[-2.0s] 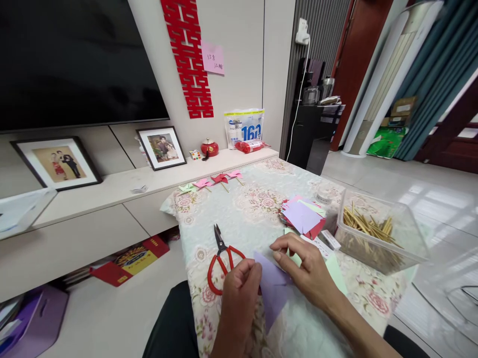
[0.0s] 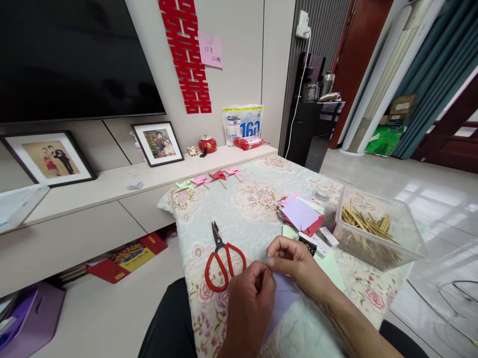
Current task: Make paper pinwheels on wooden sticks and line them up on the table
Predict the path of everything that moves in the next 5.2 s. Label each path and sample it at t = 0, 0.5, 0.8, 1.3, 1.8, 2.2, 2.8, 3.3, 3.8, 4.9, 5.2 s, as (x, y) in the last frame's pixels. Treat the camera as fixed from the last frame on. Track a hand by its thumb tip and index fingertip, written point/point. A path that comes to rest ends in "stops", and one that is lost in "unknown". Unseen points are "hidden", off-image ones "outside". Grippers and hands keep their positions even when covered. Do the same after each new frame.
lavender paper sheet: (283, 299) (283, 299) (278, 304) (277, 305) (277, 305) (279, 305) (281, 306) (277, 303) (282, 305) (252, 244) (249, 240)
left hand: (270, 269)/(269, 290) (270, 270)/(268, 291) (271, 263)/(271, 277) (272, 265)/(270, 276) (272, 264)/(270, 277) (272, 263)/(270, 278) (273, 266)/(272, 280) (271, 266)/(270, 278) (274, 269)/(272, 282) (247, 240)/(243, 250) (243, 238)/(241, 249)
right hand: (264, 261)/(272, 261) (265, 255)/(272, 262) (265, 255)/(269, 262) (261, 262)/(266, 264) (265, 262)/(270, 264) (266, 264)/(269, 262) (266, 262)/(271, 266) (266, 260)/(266, 262) (265, 263)/(272, 267) (275, 237)/(263, 247) (262, 253)/(268, 265)

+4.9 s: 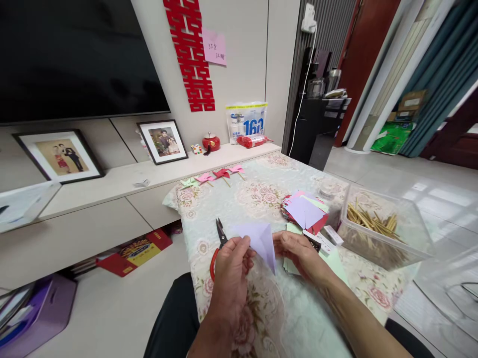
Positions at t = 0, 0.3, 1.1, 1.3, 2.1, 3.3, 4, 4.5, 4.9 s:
lavender paper sheet: (257, 241) (253, 236) (248, 242) (249, 247) (267, 292) (268, 294) (269, 276) stops
left hand: (252, 237)/(247, 247) (248, 234)/(245, 246) (252, 245)/(248, 258) (253, 250)/(250, 262) (267, 290)/(265, 287) (260, 288)/(262, 283) (264, 285)/(265, 285) (264, 291)/(263, 283) (262, 285)/(263, 284)
right hand: (280, 234)/(267, 244) (267, 250)/(272, 262) (268, 260)/(277, 267) (266, 263)/(271, 267) (268, 282)/(270, 280) (281, 273)/(270, 267) (276, 270)/(277, 277) (277, 269)/(279, 273) (277, 269)/(278, 272)

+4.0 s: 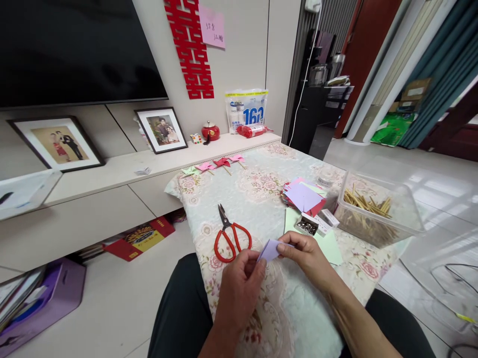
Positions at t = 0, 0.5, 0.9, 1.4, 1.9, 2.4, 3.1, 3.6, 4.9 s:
lavender paper sheet: (270, 251) (271, 251) (272, 249) (270, 255) (264, 256) (264, 254) (265, 275) stops
left hand: (265, 258)/(266, 259) (265, 263)/(264, 257) (263, 258)/(264, 258) (265, 258)/(265, 262) (262, 254)/(261, 258) (255, 256)/(257, 260) (257, 300)/(266, 278) (261, 306)/(261, 279) (280, 318)/(271, 279)
right hand: (276, 245)/(276, 253) (277, 244)/(279, 248) (277, 244)/(277, 248) (272, 246)/(274, 251) (269, 250)/(272, 258) (273, 250)/(270, 255) (286, 291)/(267, 276) (278, 300)/(272, 275) (281, 295)/(277, 274)

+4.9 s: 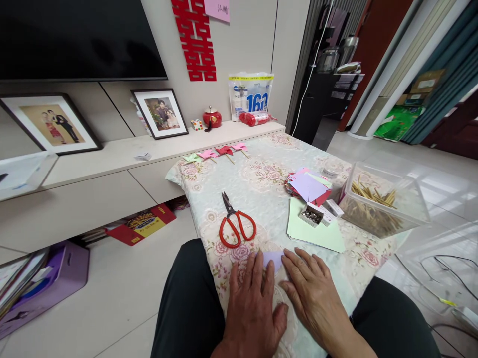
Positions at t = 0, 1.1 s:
left hand: (283, 299)/(275, 264) (261, 291)/(255, 259)
right hand: (285, 279)/(281, 259) (284, 263)/(270, 257)

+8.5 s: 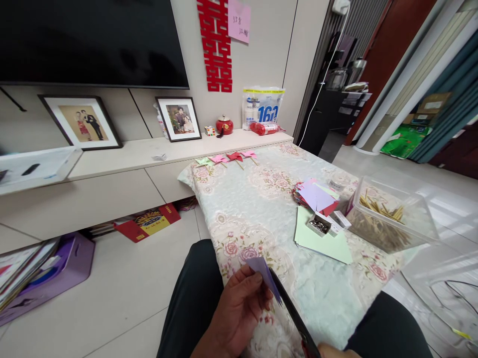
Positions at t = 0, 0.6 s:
lavender paper sheet: (264, 274) (281, 287)
left hand: (267, 276)/(265, 268) (277, 298)/(274, 286)

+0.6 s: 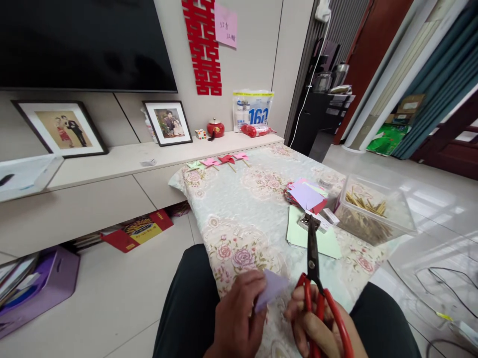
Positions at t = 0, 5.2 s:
lavender paper sheet: (272, 286) (251, 279)
left hand: (268, 297)/(265, 285) (250, 273)/(248, 268)

